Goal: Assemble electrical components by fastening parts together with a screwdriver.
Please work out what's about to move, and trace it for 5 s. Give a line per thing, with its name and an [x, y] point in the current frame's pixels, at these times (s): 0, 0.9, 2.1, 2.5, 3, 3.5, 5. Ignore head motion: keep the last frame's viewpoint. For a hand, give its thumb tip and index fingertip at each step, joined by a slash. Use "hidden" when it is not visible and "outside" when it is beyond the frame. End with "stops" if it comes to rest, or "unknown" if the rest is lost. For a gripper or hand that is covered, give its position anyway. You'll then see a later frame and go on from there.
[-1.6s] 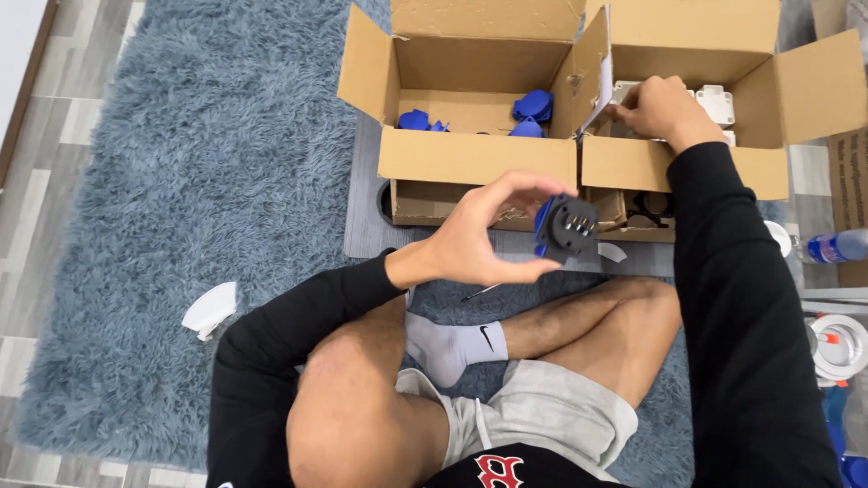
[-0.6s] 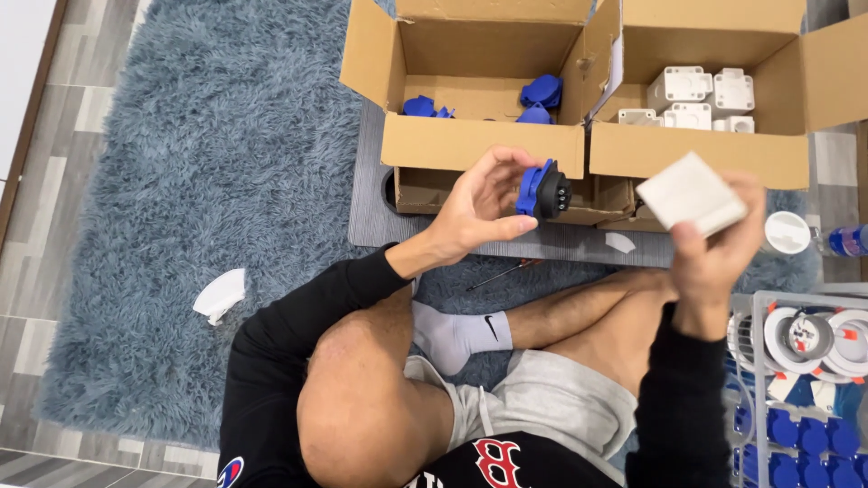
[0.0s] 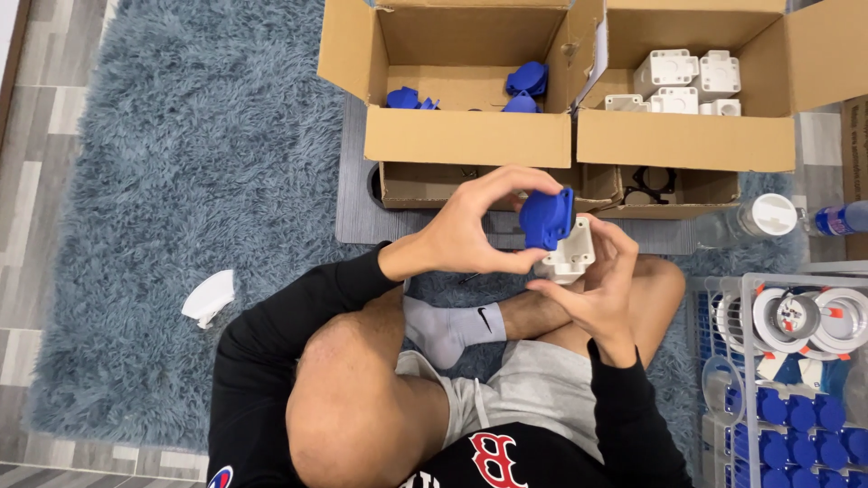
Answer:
blue flip-lid socket with black insert: [547, 218] [559, 239] [539, 259] [532, 267] [525, 263] [519, 256] [514, 243]
white socket housing: [568, 252] [580, 244] [542, 237] [538, 247] [531, 255] [528, 244] [522, 229]
left hand: [548, 255]/[558, 186] [555, 271]/[577, 210] [557, 270]/[565, 212] [546, 292]/[555, 239] [538, 280]/[533, 248] [532, 276]/[531, 232] [532, 264]/[531, 223]
right hand: [529, 285]/[600, 228] [535, 263]/[599, 207] [509, 279]/[566, 223] [621, 244]/[578, 185] [554, 192]/[549, 195] [510, 184]/[532, 201] [559, 260]/[568, 241]

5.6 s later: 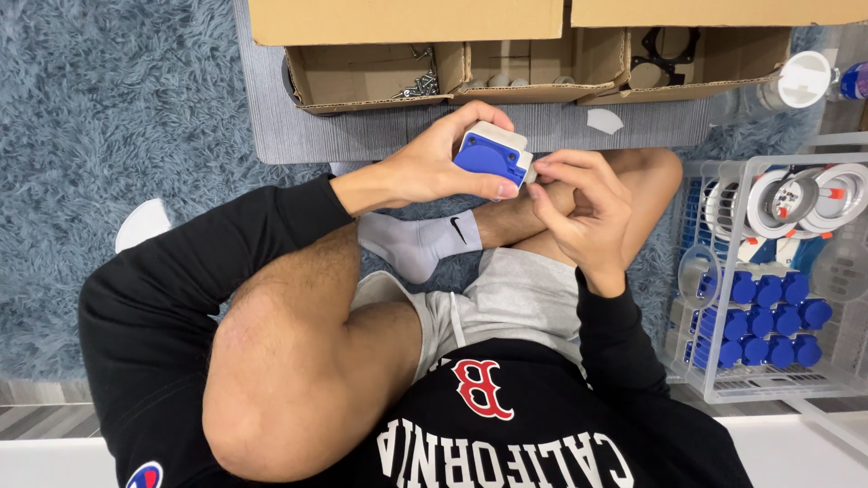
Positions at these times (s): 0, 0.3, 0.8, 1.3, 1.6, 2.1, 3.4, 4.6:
blue flip-lid socket with black insert: [488, 160] [487, 164] [489, 166] [505, 190] [509, 202] [525, 186] [515, 166] [502, 149]
white socket housing: [499, 141] [498, 142] [492, 147] [507, 160] [515, 168] [505, 168] [510, 180] [477, 150]
left hand: [510, 196]/[511, 131] [509, 199]/[510, 129] [514, 203]/[502, 145] [527, 228]/[521, 144] [527, 237]/[535, 145] [510, 246]/[533, 160] [500, 188]/[527, 147] [578, 470]/[569, 444]
right hand: [528, 181]/[539, 163] [526, 178]/[534, 167] [523, 179]/[528, 165] [552, 169]/[525, 184] [556, 173]/[516, 186] [530, 192]/[533, 176] [525, 146]/[533, 155] outside/[837, 146]

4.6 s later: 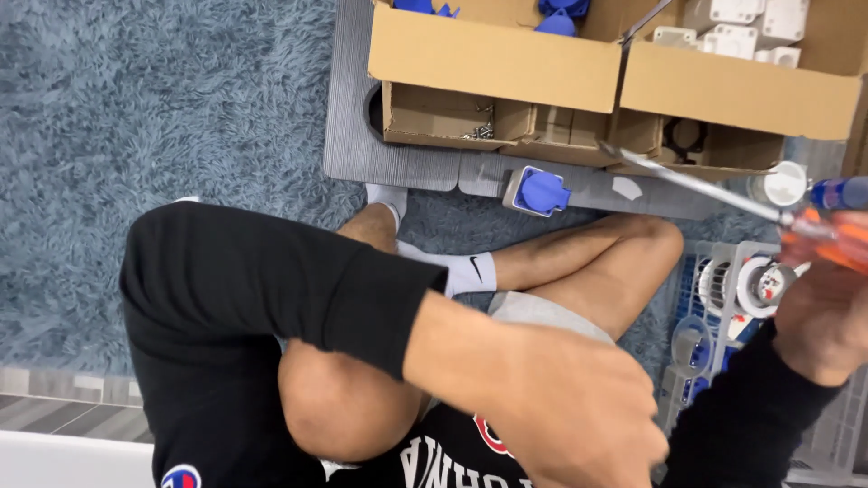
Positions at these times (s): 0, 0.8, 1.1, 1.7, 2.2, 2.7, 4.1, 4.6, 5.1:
orange-handled screwdriver: [793, 221] [552, 122] [589, 129] [747, 162] [760, 181] [762, 188] [762, 193] [825, 181] [746, 137]
small metal screw: hidden hidden hidden [557, 95] [591, 116] [596, 118] [593, 114] [603, 135] [603, 168]
left hand: [606, 480]/[596, 457] [608, 470]/[610, 448] [642, 481]/[648, 453] [618, 114]/[631, 63] [607, 135]/[624, 110] [596, 127]/[605, 119] [577, 117]/[590, 112] [591, 142]/[598, 133] [595, 154]/[596, 128]
right hand: outside/[821, 229] [573, 137]/[597, 119] [634, 145]/[667, 132] [861, 192]/[866, 184] outside outside [823, 232]/outside outside [795, 128]/[798, 104]

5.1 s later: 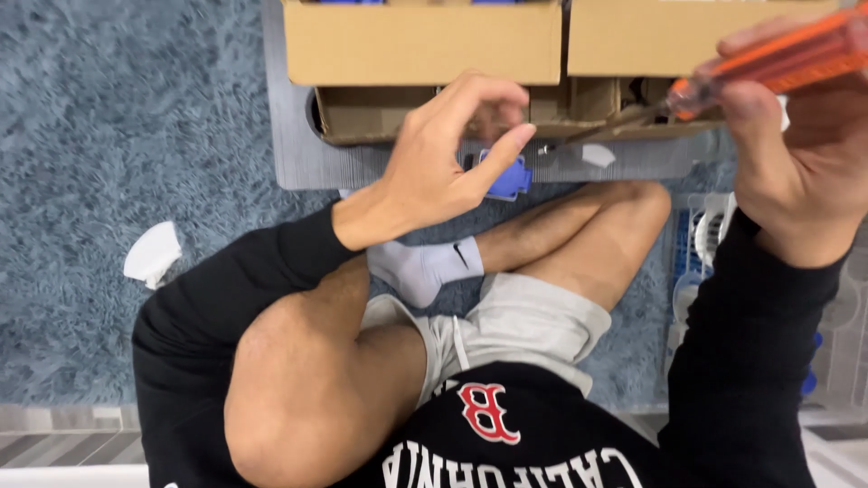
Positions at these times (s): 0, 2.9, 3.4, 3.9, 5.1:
orange-handled screwdriver: [689, 96] hidden [577, 127] [585, 119] [584, 122]
small metal screw: [544, 149] hidden [520, 157] stops
left hand: [527, 139]/[524, 109] [499, 201]/[504, 154] [487, 198]/[505, 152] [483, 175]/[506, 150] [477, 169]/[509, 146]

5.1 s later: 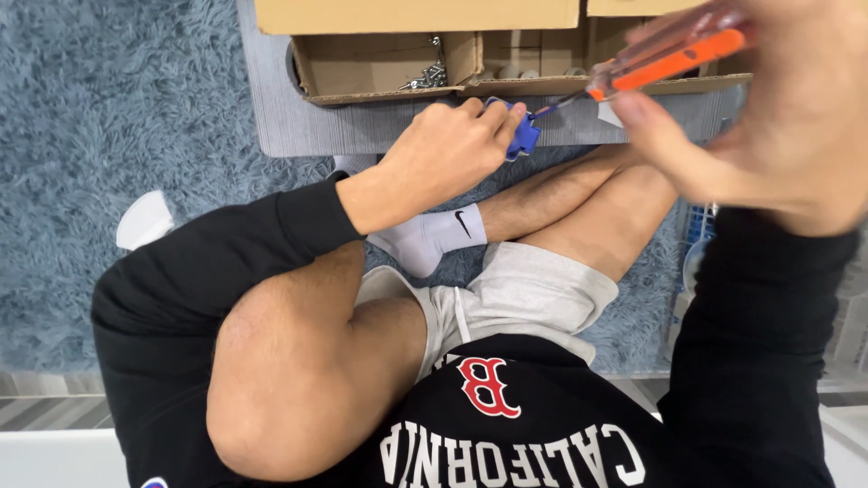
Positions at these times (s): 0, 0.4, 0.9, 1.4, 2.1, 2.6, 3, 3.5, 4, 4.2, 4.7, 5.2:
orange-handled screwdriver: [610, 79] [609, 91] [614, 61] [484, 49] [557, 87] [626, 129] [633, 134] [664, 115] [633, 120] [626, 122] [634, 112] [630, 116]
small metal screw: hidden hidden hidden hidden [399, 42] [436, 61] [445, 70] [464, 27] [432, 42] [431, 46] [436, 28] [434, 34]
left hand: [481, 132]/[518, 105] [483, 131]/[518, 104] [488, 127]/[518, 102] [491, 122]/[510, 108] outside [420, 67]/[445, 29] [443, 77]/[455, 55] [425, 40]/[449, 20] [415, 25]/[434, 6] [418, 27]/[436, 11] [419, 28]/[441, 14] [421, 36]/[443, 17]
right hand: [612, 99]/outside [594, 95]/outside [642, 62]/[668, 22] [484, 74]/[518, 29] [586, 97]/[662, 87] [704, 152]/[769, 148] [716, 157]/[783, 153] [733, 149]/[787, 143] [697, 151]/[751, 141] [689, 152]/[743, 144] [695, 150]/[751, 142] [690, 158]/[750, 147]

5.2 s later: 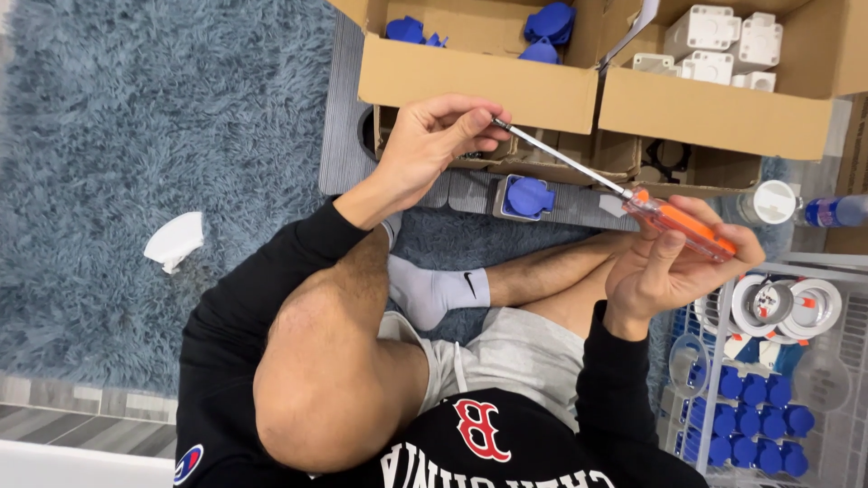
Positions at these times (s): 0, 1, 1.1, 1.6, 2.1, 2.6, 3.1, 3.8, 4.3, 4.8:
orange-handled screwdriver: [633, 199] [666, 213] [653, 207] [628, 200] [630, 206] [619, 203] [619, 217] [610, 218] [612, 202] [614, 210]
small metal screw: [495, 121] [545, 212] [543, 208] [539, 206] [539, 211] [539, 206] [539, 211] hidden hidden hidden
left hand: [486, 120]/[502, 111] [529, 229]/[554, 193] [524, 230]/[553, 196] [532, 206]/[541, 200] [538, 209]/[541, 201] [536, 209]/[541, 202] [536, 209]/[540, 202] [537, 205]/[533, 206] [535, 205]/[538, 202] [540, 200]/[533, 201]
right hand: [678, 234]/[723, 233] [726, 226]/[744, 195] [703, 214]/[725, 191] [667, 208]/[753, 174] [614, 207]/[768, 161] [643, 226]/[712, 149] [595, 245]/[717, 172] [592, 224]/[701, 171] [636, 232]/[684, 149] [621, 215]/[683, 154]

